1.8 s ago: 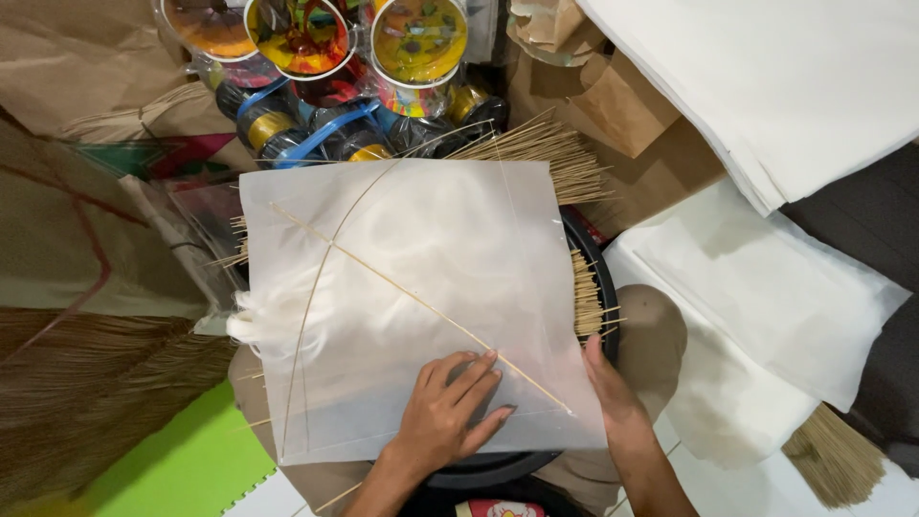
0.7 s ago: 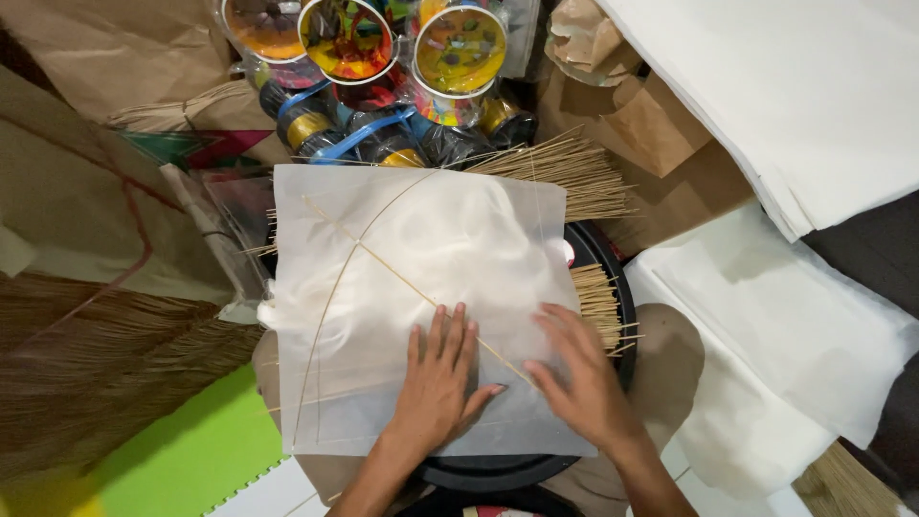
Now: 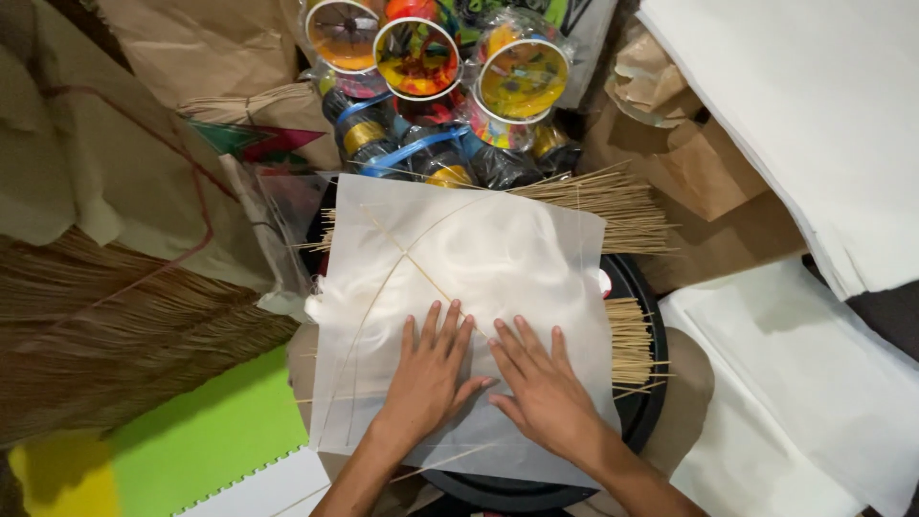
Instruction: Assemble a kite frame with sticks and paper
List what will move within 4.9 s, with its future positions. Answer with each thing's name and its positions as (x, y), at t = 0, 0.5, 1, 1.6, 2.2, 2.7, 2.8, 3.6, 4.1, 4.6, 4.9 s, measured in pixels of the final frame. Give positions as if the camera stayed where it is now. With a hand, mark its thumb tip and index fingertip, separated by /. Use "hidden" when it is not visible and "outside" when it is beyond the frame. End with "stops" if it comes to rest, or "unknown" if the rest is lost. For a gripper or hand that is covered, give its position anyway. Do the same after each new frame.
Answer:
left hand: (491, 380)/(472, 317) (487, 371)/(472, 318) (484, 363)/(475, 317) (479, 349)/(470, 314) (476, 347)/(473, 310) (475, 346)/(473, 311) (476, 345)/(473, 311) (464, 327)/(462, 303) stops
right hand: (489, 399)/(489, 341) (483, 398)/(482, 344) (483, 401)/(479, 348) (485, 399)/(480, 348) (485, 398)/(479, 348) (485, 399)/(480, 350) (484, 398)/(478, 349) (488, 364)/(488, 331) stops

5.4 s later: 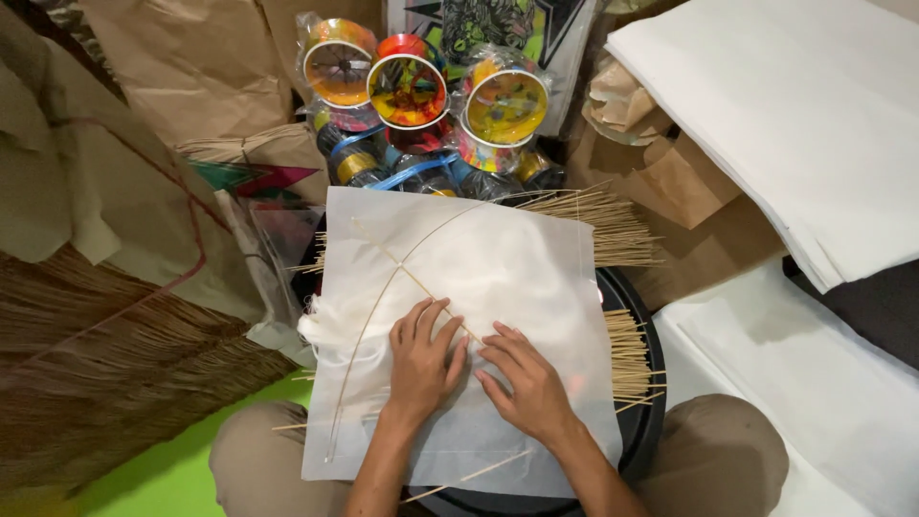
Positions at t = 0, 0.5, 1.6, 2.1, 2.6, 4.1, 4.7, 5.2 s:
left hand: (464, 336)/(462, 320) (465, 336)/(463, 318) (460, 333)/(453, 339) (461, 343)/(460, 347) (490, 350)/(494, 350) (489, 351)/(493, 352) (492, 350)/(498, 349) (493, 349)/(492, 361)
right hand: (478, 372)/(479, 352) (481, 373)/(482, 354) (485, 369)/(487, 350) (493, 360)/(500, 362) (504, 350)/(504, 344) (511, 351)/(506, 353) (510, 348)/(505, 346) (509, 346)/(510, 357)

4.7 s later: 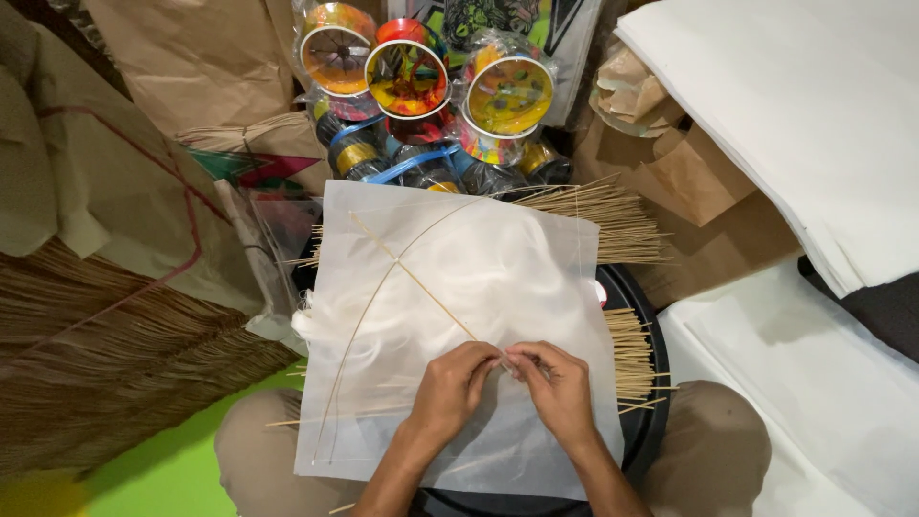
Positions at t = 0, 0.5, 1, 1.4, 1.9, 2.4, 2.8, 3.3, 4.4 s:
left hand: (494, 359)/(500, 357) (495, 358)/(494, 370) (499, 361)/(498, 361) (492, 361)/(493, 360) (458, 326)/(457, 329) (369, 231)/(320, 203) (381, 221)/(370, 212) (377, 217)/(373, 201) (376, 211)/(366, 203)
right hand: (513, 356)/(507, 353) (512, 354)/(512, 366) (513, 356)/(510, 358) (509, 354)/(509, 351) (490, 338)/(498, 358) (417, 271)/(421, 276) (398, 258)/(398, 252) (388, 205)/(379, 181) (456, 254)/(459, 256)

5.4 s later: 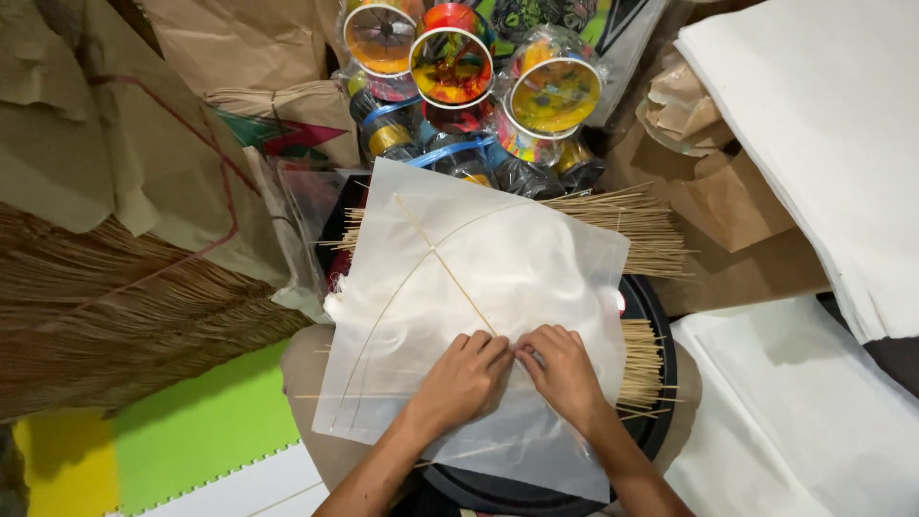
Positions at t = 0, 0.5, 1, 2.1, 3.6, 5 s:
left hand: (500, 361)/(508, 351) (499, 361)/(507, 350) (497, 360)/(502, 350) (497, 363)/(508, 347) (494, 364)/(512, 342) (499, 376)/(502, 370)
right hand: (518, 352)/(518, 351) (518, 352)/(520, 351) (524, 353)/(524, 351) (534, 357)/(531, 349) (618, 373)/(596, 347) (520, 377)/(515, 354)

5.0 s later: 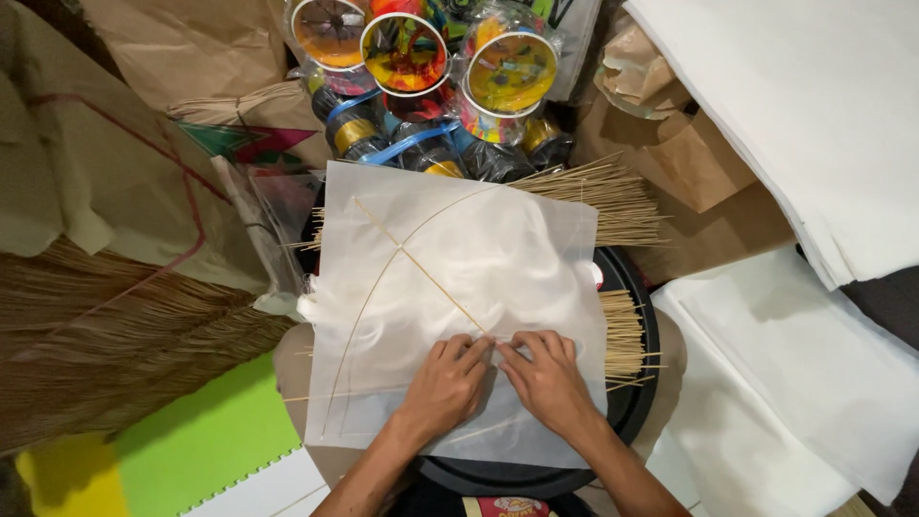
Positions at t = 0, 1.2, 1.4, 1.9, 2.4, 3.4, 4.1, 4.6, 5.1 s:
left hand: (481, 368)/(484, 362) (486, 368)/(492, 355) (486, 370)/(491, 357) (482, 372)/(487, 362) (475, 372)/(481, 374) (476, 366)/(481, 366) (481, 366)/(495, 350) (484, 346)/(461, 305) (482, 348)/(461, 309)
right hand: (504, 366)/(496, 344) (502, 362)/(495, 344) (501, 361)/(496, 344) (501, 358)/(497, 344) (510, 355)/(501, 346) (508, 352)/(496, 340) (508, 343)/(512, 353) (493, 343)/(506, 347) (500, 342)/(500, 342)

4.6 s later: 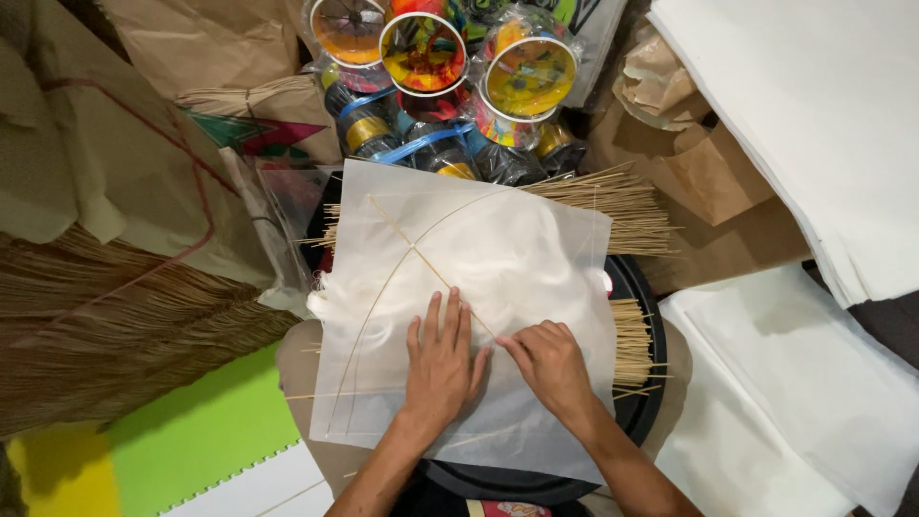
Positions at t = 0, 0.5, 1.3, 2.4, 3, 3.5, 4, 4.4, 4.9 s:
translucent white paper kite with bamboo stick frame: (468, 319) (467, 321) (468, 322) (455, 332) (458, 327) (448, 319) (442, 315) (441, 306) (446, 295)
left hand: (489, 347)/(469, 304) (487, 348)/(467, 309) (477, 340)/(465, 308) (475, 333)/(471, 336) (447, 302)/(447, 288) (396, 284)/(375, 254) (367, 262)/(364, 235) (359, 246)/(342, 208) (367, 239)/(341, 193)
right hand: (498, 344)/(512, 348) (506, 342)/(505, 343) (501, 349)/(507, 352) (511, 332)/(513, 339) (482, 184)/(474, 165) (477, 203)/(465, 194) (486, 199)/(477, 181) (497, 194)/(486, 174) (515, 185)/(506, 162)

